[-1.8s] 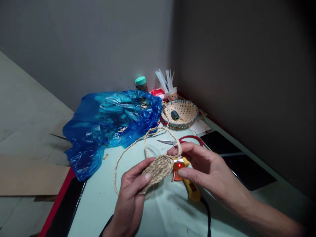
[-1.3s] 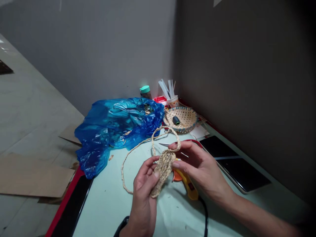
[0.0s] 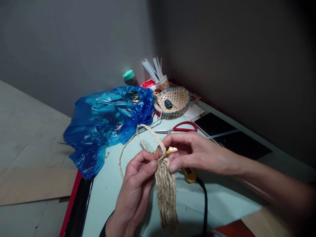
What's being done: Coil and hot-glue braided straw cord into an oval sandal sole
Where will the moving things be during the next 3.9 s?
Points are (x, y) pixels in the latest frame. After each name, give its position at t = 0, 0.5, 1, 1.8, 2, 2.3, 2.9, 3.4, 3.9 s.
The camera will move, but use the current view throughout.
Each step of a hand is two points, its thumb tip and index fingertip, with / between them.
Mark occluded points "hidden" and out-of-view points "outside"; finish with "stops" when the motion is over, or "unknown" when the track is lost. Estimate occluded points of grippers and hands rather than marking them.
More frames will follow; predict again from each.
coiled braided straw sole with trailing cord: (166, 191) (170, 190) (169, 179) (163, 171) (161, 168) (159, 165) (159, 165) (163, 176) (161, 171)
left hand: (160, 160)/(153, 164) (137, 141)/(139, 143) (156, 151)/(152, 160) (150, 145)/(154, 140) (158, 151)/(152, 141) (156, 151)/(151, 142) (154, 148)/(152, 141) (163, 153)/(156, 142) (159, 150)/(157, 145)
right hand: (167, 169)/(161, 156) (171, 158)/(165, 145) (172, 149)/(164, 138) (169, 148)/(163, 136) (167, 148)/(163, 136) (166, 148)/(164, 135) (165, 151)/(162, 137) (166, 144)/(168, 146) (163, 142)/(169, 146)

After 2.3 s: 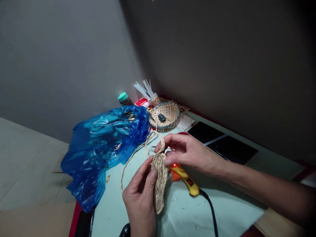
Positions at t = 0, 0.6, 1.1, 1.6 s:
coiled braided straw sole with trailing cord: (159, 182) (159, 182) (165, 193) (163, 188)
left hand: (155, 168)/(150, 159) (153, 165)/(151, 158) (162, 169)/(155, 159) (158, 166)/(156, 161)
right hand: (164, 164)/(160, 151) (163, 167)/(159, 153) (162, 161)/(165, 161) (160, 158)/(166, 161)

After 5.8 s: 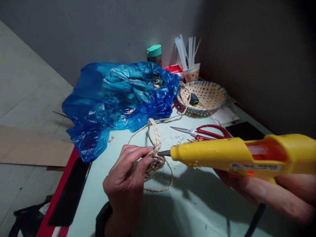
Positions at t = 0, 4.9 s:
left hand: (146, 154)/(153, 153) (150, 143)/(147, 140)

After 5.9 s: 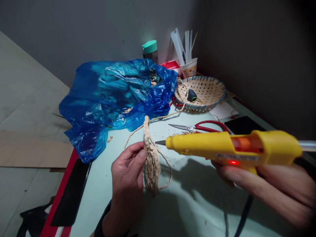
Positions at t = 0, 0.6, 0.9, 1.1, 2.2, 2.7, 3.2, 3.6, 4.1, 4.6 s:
coiled braided straw sole with trailing cord: (152, 168) (136, 172) (144, 183) (158, 196) (167, 190) (166, 179) (164, 176) (161, 178) (160, 184) (160, 189)
yellow hot glue gun: (235, 150) (199, 149) (195, 153) (192, 157) stops
left hand: (150, 149)/(148, 146) (127, 145)/(123, 135) (136, 154)/(135, 145) (158, 165)/(157, 158) (169, 162)/(168, 155) (167, 159)/(166, 152) (164, 159)/(166, 153) (163, 158)/(164, 153) (160, 157)/(161, 151) (160, 157)/(160, 151)
right hand: (223, 174)/(206, 162) (193, 160)/(200, 178) unknown

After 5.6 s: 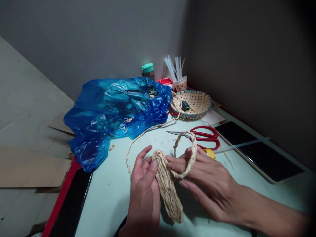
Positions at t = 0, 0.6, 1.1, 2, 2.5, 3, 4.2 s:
coiled braided straw sole with trailing cord: (168, 186) (174, 181) (180, 181) (176, 187) (181, 185) (185, 164) (192, 154)
right hand: (185, 179)/(169, 167) (178, 182)/(169, 162) (184, 179)/(172, 159) (183, 188)/(169, 170) (185, 184)/(173, 160) (188, 166)/(179, 144) (199, 156)/(190, 132)

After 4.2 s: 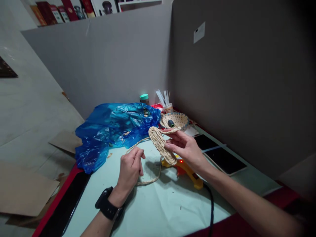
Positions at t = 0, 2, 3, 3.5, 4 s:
coiled braided straw sole with trailing cord: (162, 146) (150, 147) (153, 149) (154, 149) (148, 157)
left hand: (143, 150)/(145, 160) (102, 198)/(99, 225) (118, 161)/(117, 153) (120, 199)/(123, 177) unknown
right hand: (164, 144)/(163, 134) (152, 146)/(149, 135) (155, 146)/(152, 137) (156, 148)/(152, 137) (150, 154)/(144, 145)

